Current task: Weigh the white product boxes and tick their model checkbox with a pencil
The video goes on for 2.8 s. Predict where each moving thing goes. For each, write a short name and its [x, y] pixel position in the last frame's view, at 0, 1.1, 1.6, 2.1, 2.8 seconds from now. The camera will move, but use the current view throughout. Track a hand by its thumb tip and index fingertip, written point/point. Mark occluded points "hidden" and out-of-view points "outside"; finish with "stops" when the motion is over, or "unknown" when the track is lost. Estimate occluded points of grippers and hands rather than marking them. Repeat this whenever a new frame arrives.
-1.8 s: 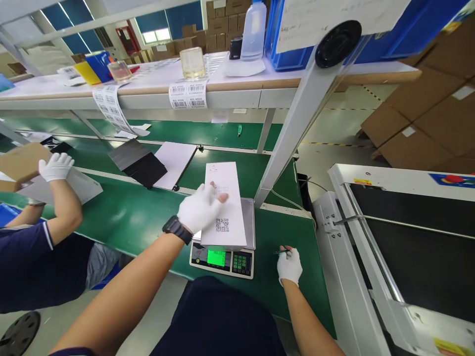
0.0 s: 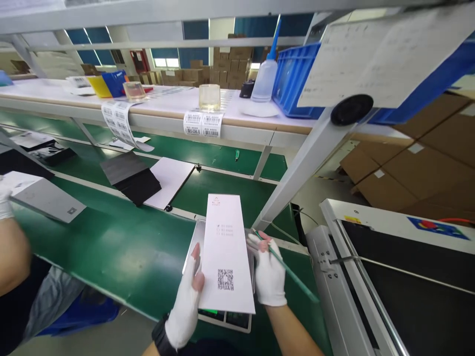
white product box: [226, 253] hidden hidden [224, 235] [209, 208]
green pencil: [286, 267] [263, 188] [264, 188] [277, 186] [217, 134]
right hand: [267, 232]/[257, 230] [241, 190]/[238, 198] [242, 191]/[238, 198] [252, 181]/[249, 190] [217, 116]/[217, 115]

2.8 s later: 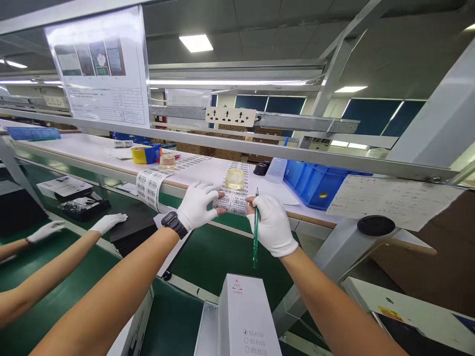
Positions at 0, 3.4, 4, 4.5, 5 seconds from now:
white product box: [245, 318] [212, 355] hidden hidden hidden
white product box: [135, 331] [135, 331] [142, 348] outside [192, 320]
green pencil: [256, 229] outside hidden hidden outside
right hand: [249, 204]/[247, 201] outside outside unknown

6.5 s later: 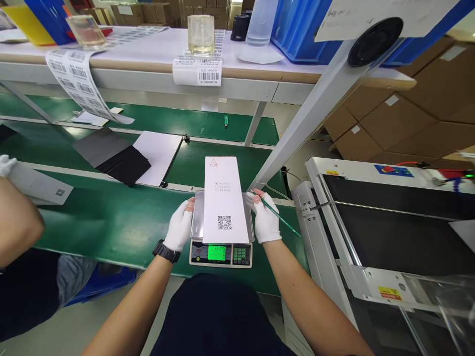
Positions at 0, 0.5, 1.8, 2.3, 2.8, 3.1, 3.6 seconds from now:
white product box: [225, 200] [227, 219] hidden [216, 171] [216, 171] [216, 171] [225, 201]
green pencil: [277, 215] [284, 206] [264, 159] [250, 137] [225, 98] [224, 120] [260, 181]
barcode sticker: [210, 76] [210, 76] [210, 76] [210, 76] [212, 83] [212, 93] [237, 173]
left hand: [192, 200]/[195, 196] [199, 236]/[199, 214] unknown
right hand: [254, 193]/[251, 190] [259, 191]/[253, 195] [237, 161]/[235, 167] [247, 104]/[239, 94] [225, 69]/[224, 73] [228, 89]/[219, 94] [242, 164]/[246, 173]

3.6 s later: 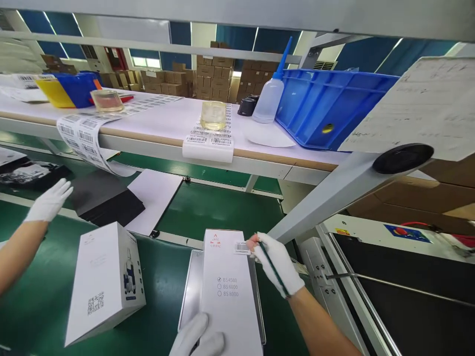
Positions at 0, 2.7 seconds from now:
white product box: [229, 293] [438, 338]
white product box: [106, 282] [137, 270]
green pencil: [273, 267] outside
left hand: outside/[215, 329] [122, 299]/[114, 264]
right hand: [250, 238]/[254, 247] [318, 316]/[312, 311]

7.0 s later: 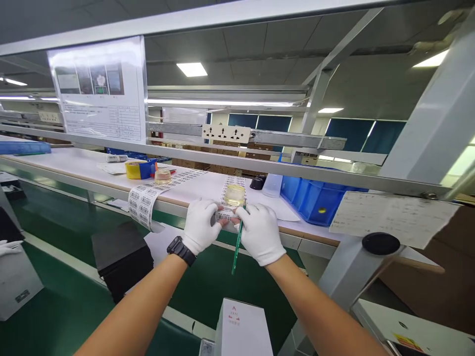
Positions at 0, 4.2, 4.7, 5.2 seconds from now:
white product box: [17, 282] [236, 299] outside outside
green pencil: [238, 242] hidden outside outside
left hand: [225, 217]/[221, 211] [246, 344]/[227, 318] outside outside

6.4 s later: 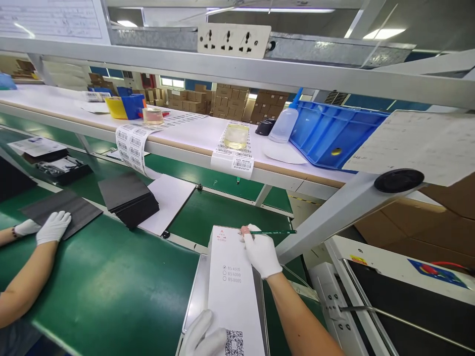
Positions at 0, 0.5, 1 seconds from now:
green pencil: [269, 232] [270, 229] [298, 250]
right hand: [243, 225]/[242, 236] [245, 224]/[243, 235] [262, 221]/[255, 222]

